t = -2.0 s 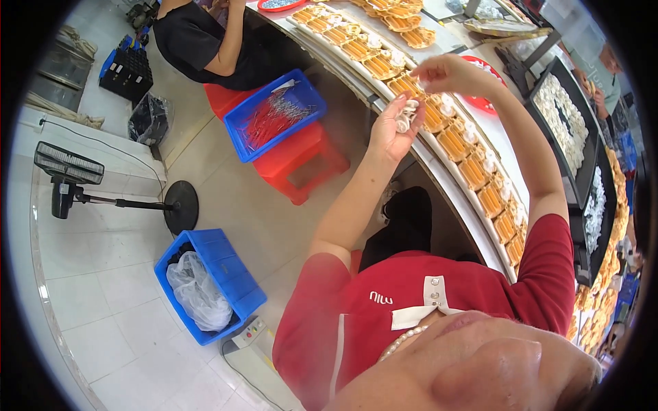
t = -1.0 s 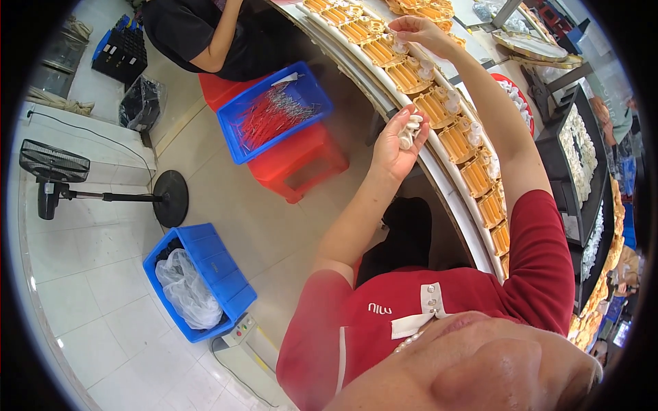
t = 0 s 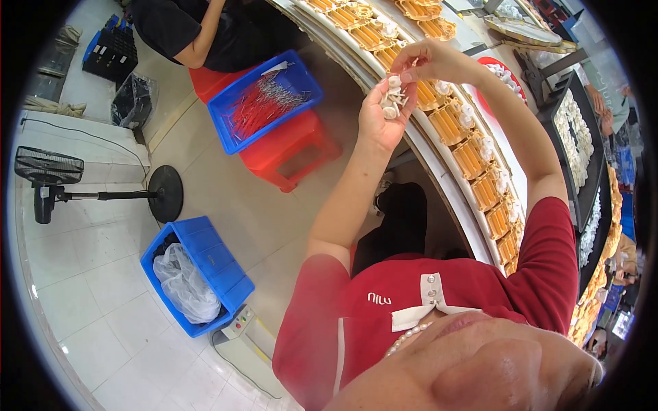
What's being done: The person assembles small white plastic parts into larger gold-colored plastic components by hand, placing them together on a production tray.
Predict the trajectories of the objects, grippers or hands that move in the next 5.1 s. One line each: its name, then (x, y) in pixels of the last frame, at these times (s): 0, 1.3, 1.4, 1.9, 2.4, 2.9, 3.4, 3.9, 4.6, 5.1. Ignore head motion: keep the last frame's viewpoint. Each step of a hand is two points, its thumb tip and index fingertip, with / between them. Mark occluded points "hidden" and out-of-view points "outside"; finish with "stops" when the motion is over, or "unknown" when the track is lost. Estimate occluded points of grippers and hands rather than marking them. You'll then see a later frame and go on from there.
handful of small white plastic gears: (393, 101) (419, 109) (419, 108) (413, 106) (413, 105) (415, 107) (438, 121) (430, 116) (430, 113) (446, 127)
small white plastic gear: (395, 80) (427, 61) (419, 39) (408, 40) (407, 40) (411, 45) stops
small white plastic gear: hidden hidden hidden hidden hidden (417, 87) (442, 103) (435, 66) (438, 72) (438, 73)
left hand: (384, 81)/(394, 75) (416, 86)/(418, 82) (415, 86)/(416, 83) (407, 87)/(417, 83) (404, 86)/(416, 82) (404, 84)/(420, 81) (429, 94)/(445, 94) (421, 94)/(433, 92) (419, 93)/(433, 91) (437, 105)/(452, 104)
right hand: (402, 77)/(397, 71) (431, 69)/(426, 60) (424, 46)/(417, 37) (412, 41)/(404, 33) (409, 43)/(405, 34) (424, 77)/(417, 68) (455, 109)/(447, 100) (442, 70)/(435, 59) (444, 74)/(441, 63) (469, 116)/(469, 111)

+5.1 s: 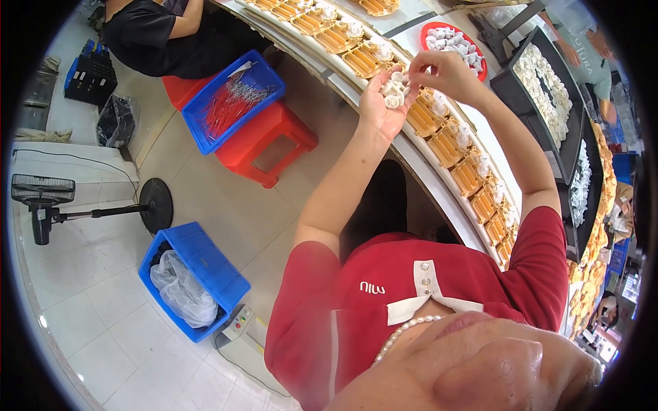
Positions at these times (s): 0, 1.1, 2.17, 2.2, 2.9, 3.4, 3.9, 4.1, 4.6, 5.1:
handful of small white plastic gears: (395, 91) (391, 99) (391, 98) (391, 98) (410, 116) (414, 128) (412, 128) (412, 127) (426, 144) (425, 148)
small white plastic gear: hidden hidden hidden hidden (414, 100) (433, 90) stops
small white plastic gear: hidden hidden hidden hidden hidden hidden hidden (428, 113) (459, 114) (462, 119)
left hand: (382, 72)/(398, 68) (380, 80)/(396, 78) (378, 80)/(395, 76) (378, 80)/(395, 76) (403, 92)/(418, 88) (407, 103)/(423, 105) (404, 105)/(422, 105) (402, 103)/(422, 103) (422, 120)/(442, 123) unknown
right hand: (414, 75)/(415, 71) (413, 65)/(413, 60) (415, 68)/(415, 63) (415, 69)/(414, 64) (426, 105)/(415, 95) (440, 95)/(432, 83) (435, 97)/(429, 83) (440, 113)/(431, 99) (464, 122)/(458, 108) (463, 127)/(457, 114)

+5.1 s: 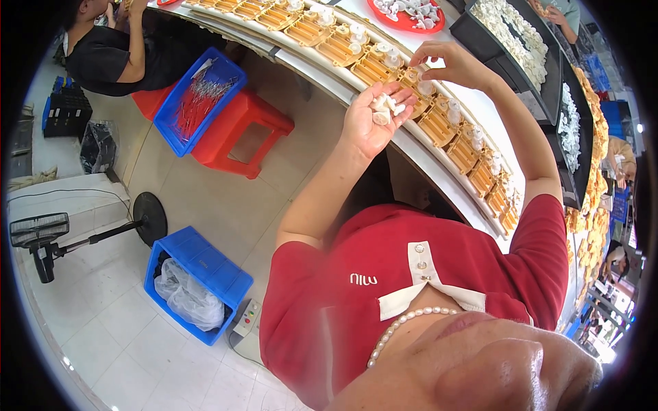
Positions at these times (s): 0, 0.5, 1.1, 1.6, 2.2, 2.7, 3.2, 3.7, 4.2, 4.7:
handful of small white plastic gears: (386, 104) (386, 108) (394, 104) (426, 138) (424, 138) (436, 142) (457, 161) (453, 164) stops
small white plastic gear: hidden hidden (407, 99) (458, 102) (448, 99) stops
small white plastic gear: hidden hidden hidden hidden hidden (450, 136) (477, 145) (478, 129) stops
right hand: (424, 76)/(416, 64) (424, 77)/(416, 64) (423, 113)/(418, 104) (467, 108)/(464, 96) (452, 103)/(449, 94) (460, 144)/(460, 136) (485, 149)/(482, 138) (484, 127)/(484, 121) (478, 131)/(479, 125) (481, 140)/(481, 132)

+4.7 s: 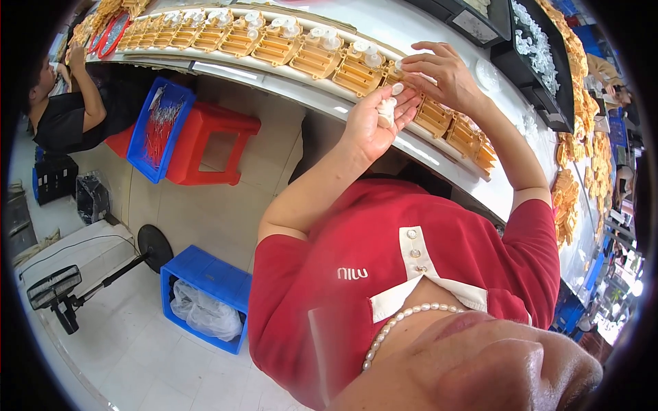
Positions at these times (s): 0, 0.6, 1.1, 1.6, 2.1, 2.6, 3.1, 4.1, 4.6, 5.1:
handful of small white plastic gears: (388, 109) (419, 128) (420, 129) (418, 128) (433, 141) (430, 138) (430, 138) (469, 161) stops
small white plastic gear: (397, 88) (429, 116) (441, 87) stops
small white plastic gear: hidden hidden hidden hidden hidden hidden hidden (488, 145) (494, 131) (491, 131)
left hand: (389, 87)/(403, 86) (425, 102)/(439, 105) (427, 105)/(440, 110) (416, 99)/(439, 110) (435, 107)/(455, 123) (434, 108)/(451, 122) (433, 103)/(454, 122) (485, 143)/(488, 142) (483, 146)/(490, 151) (478, 145)/(485, 151)
right hand: (416, 75)/(411, 66) (446, 111)/(445, 102) (447, 94)/(443, 84) (445, 95)/(445, 83) (470, 125)/(470, 115) (476, 119)/(472, 105) (469, 119)/(470, 104) (493, 150)/(492, 139) (501, 144)/(502, 131) (495, 138)/(493, 124)

